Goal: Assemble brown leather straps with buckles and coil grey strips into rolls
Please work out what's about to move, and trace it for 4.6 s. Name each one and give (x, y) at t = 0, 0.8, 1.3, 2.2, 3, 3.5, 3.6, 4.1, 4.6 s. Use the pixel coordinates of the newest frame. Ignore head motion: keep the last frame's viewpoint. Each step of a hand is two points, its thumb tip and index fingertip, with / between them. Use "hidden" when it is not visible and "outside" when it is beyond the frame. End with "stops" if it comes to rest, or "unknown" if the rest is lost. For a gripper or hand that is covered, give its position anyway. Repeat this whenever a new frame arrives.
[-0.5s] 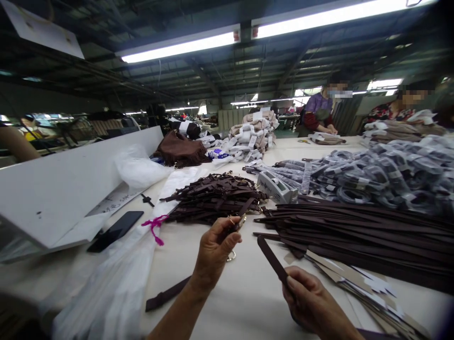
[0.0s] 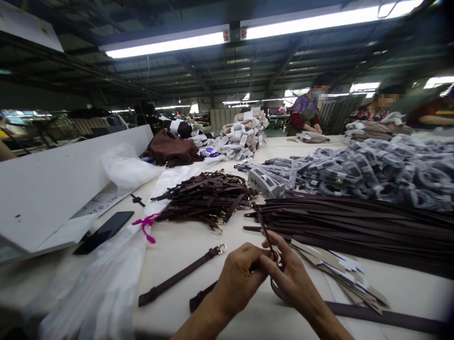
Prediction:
long brown leather strap: (348, 311) (392, 319) (398, 319) (389, 317) outside outside outside (307, 320) (259, 337)
short brown strap with gold buckle: (223, 283) (253, 304) (254, 302) (222, 271) (255, 246) (253, 252) (245, 254) (274, 269) (231, 253)
left hand: (271, 265)/(272, 260) (282, 274)/(274, 269) (281, 278)/(274, 272) (274, 284)/(281, 272) (285, 287)/(285, 294) (282, 309)/(286, 319) (278, 312)/(284, 320) (287, 338)/(292, 339) (255, 310)/(255, 313)
right hand: (267, 255)/(262, 236) (298, 247)/(287, 244) (304, 248)/(287, 247) (281, 294)/(267, 286) (284, 273)/(283, 286) (284, 298)/(297, 322) (278, 291)/(291, 312) (266, 244)/(261, 241) (236, 270)/(232, 259)

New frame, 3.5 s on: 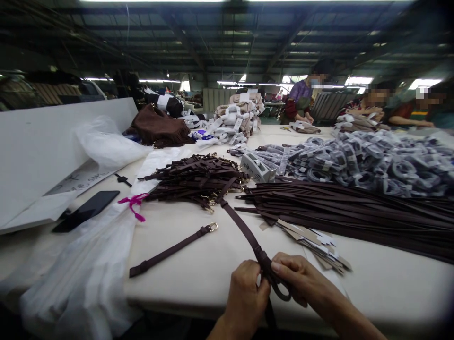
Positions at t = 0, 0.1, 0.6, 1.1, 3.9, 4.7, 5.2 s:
long brown leather strap: (270, 312) (270, 313) (286, 282) (245, 296) (270, 308) (307, 302) hidden
short brown strap with gold buckle: (243, 228) (236, 229) (262, 242) (224, 228) (220, 239) (255, 245) hidden
translucent plastic sleeve: hidden hidden hidden hidden outside (200, 334) (221, 333)
left hand: (266, 274)/(269, 281) (262, 276)/(267, 282) (268, 296)/(272, 297) (243, 276)/(243, 278) unknown
right hand: (270, 265)/(279, 283) (265, 259)/(275, 276) (258, 218)/(254, 215) (227, 242)/(223, 233) (229, 299)/(235, 300) (283, 276)/(271, 272) unknown

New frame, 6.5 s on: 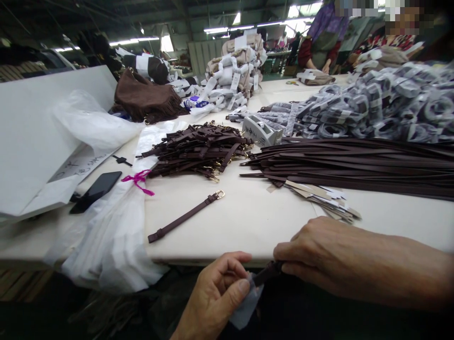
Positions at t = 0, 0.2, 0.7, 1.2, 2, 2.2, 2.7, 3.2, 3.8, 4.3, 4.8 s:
long brown leather strap: (279, 267) (276, 272) hidden hidden hidden (251, 265) hidden hidden (242, 253) (255, 253) (244, 249)
short brown strap with gold buckle: (261, 278) (262, 278) (260, 276) (257, 272) (252, 267) (240, 272) hidden hidden (228, 253) (201, 244) hidden
translucent plastic sleeve: (245, 304) (247, 294) (255, 280) (260, 287) (240, 278) (237, 273) (243, 272) (236, 262) (230, 252) (195, 250) (182, 258)
left hand: (250, 279)/(247, 281) (249, 276)/(247, 289) (252, 273)/(255, 281) (263, 281)/(265, 283) (254, 288)/(245, 248) (236, 269)/(238, 260) (240, 271)/(247, 268) (234, 279)/(241, 267) (231, 262)/(236, 265) (239, 261)/(242, 251) (224, 262)/(237, 233)
right hand: (291, 265)/(296, 277) (288, 268)/(292, 280) (296, 282)/(291, 287) (298, 288)/(288, 291) (268, 268)/(271, 275) (265, 269)/(266, 274) (266, 281)/(254, 275) (250, 266)/(253, 277) (245, 254)/(250, 266) (245, 257)/(243, 268) (237, 253)/(233, 261)

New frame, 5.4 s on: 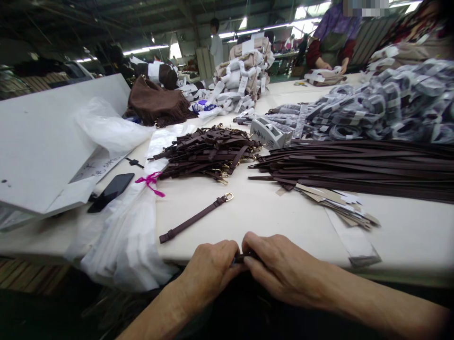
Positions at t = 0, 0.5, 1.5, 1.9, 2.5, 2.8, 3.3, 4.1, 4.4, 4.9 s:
long brown leather strap: (245, 257) (241, 261) (228, 275) (233, 282) (243, 307) (243, 300) (242, 277) (229, 262) (225, 264) (218, 262)
translucent plastic sleeve: (233, 262) (229, 261) (216, 278) (219, 285) (220, 331) (218, 305) (223, 285) (176, 255) (213, 262) (211, 264)
left hand: (241, 266)/(237, 264) (237, 273)/(231, 262) (215, 274)/(210, 280) (221, 287)/(228, 275) (234, 303)/(232, 317) (230, 279)/(228, 288) (224, 308)/(231, 278) (226, 276)/(228, 264) (212, 259)/(210, 260) (225, 273)/(221, 263)
right hand: (249, 261)/(249, 263) (252, 266)/(252, 276) (255, 289)/(238, 277) (260, 300)/(240, 280) (266, 319)/(247, 300) (253, 305)/(256, 311) (241, 267)/(258, 277) (230, 259)/(240, 276) (229, 258)/(236, 272) (222, 260)/(227, 273)

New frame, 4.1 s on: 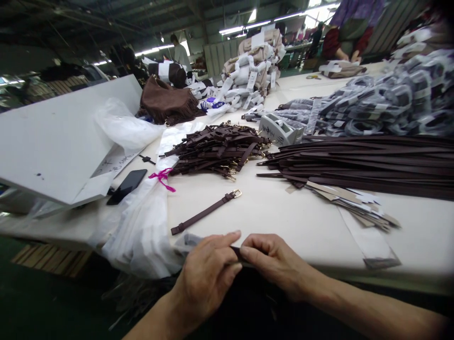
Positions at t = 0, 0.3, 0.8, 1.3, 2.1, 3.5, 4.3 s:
long brown leather strap: (238, 254) (235, 255) (227, 254) (240, 258) (234, 253) (232, 256) (194, 246)
translucent plastic sleeve: (189, 245) (223, 254) (221, 255) (186, 268) (225, 256) (172, 260) (183, 240)
left hand: (237, 266)/(238, 256) (222, 251)/(220, 252) (234, 265)/(231, 255) (229, 261)/(228, 262) (225, 255)/(219, 258) (239, 265)/(231, 256) (226, 260)/(229, 268)
right hand: (240, 251)/(249, 267) (239, 250)/(246, 264) (231, 252)/(236, 264) (240, 265)/(247, 263) (240, 248)/(248, 254) (230, 258)/(242, 270) (234, 260)/(232, 268)

